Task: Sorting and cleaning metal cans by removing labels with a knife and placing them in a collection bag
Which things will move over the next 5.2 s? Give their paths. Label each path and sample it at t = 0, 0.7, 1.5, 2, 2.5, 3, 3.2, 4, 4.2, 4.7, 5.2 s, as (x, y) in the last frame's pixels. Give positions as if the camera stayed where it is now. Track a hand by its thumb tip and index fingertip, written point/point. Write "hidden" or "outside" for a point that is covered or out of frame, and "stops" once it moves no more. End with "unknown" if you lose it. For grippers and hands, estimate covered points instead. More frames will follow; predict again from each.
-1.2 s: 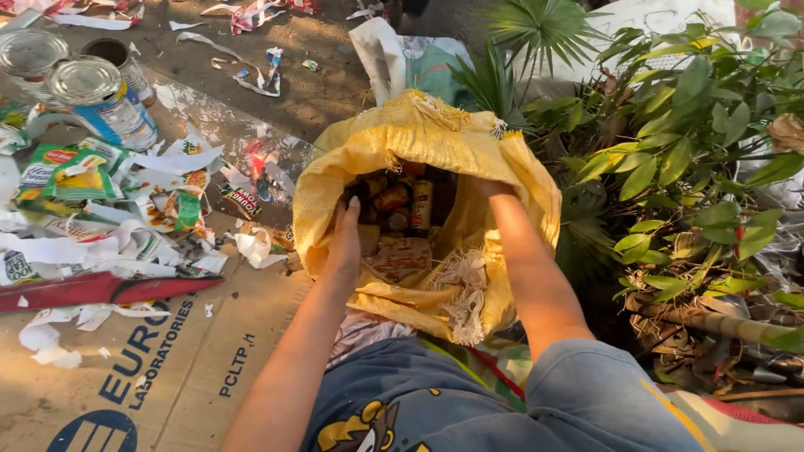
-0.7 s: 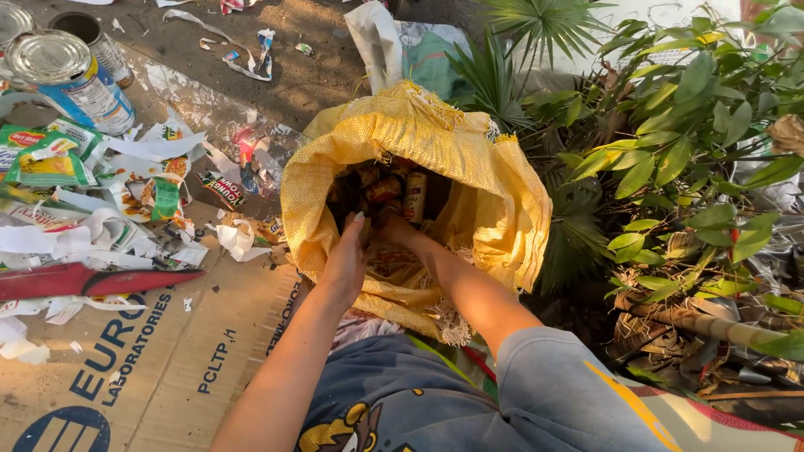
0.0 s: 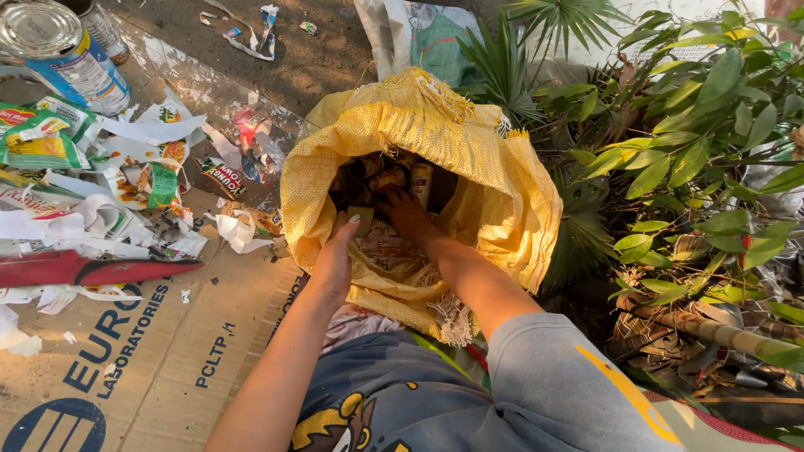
small can with white and yellow label: hidden hidden hidden hidden hidden hidden hidden (386, 230) (349, 217) (125, 271) (43, 301)
yellow woven sack: (421, 203) (420, 206) (420, 202) (425, 206) (435, 205) (433, 209) (434, 208) (436, 227) stops
left hand: (359, 210)/(351, 210) (356, 211)/(353, 227) (358, 210)/(350, 230) (357, 213)/(356, 236) (367, 202)/(342, 227) (363, 217)/(349, 227) (361, 220)/(349, 223) (371, 232)/(390, 222) (333, 225)/(346, 203) (152, 278)/(112, 253) (82, 316)/(47, 277)
right hand: (392, 218)/(377, 204) (410, 201)/(405, 174) (381, 211)/(372, 198) (413, 191)/(415, 179) (431, 212)/(434, 207) (428, 236)/(431, 224) (434, 229)/(433, 221) (399, 222)/(389, 177) (367, 229)/(361, 160) (183, 314)/(158, 253) (89, 302)/(68, 275)

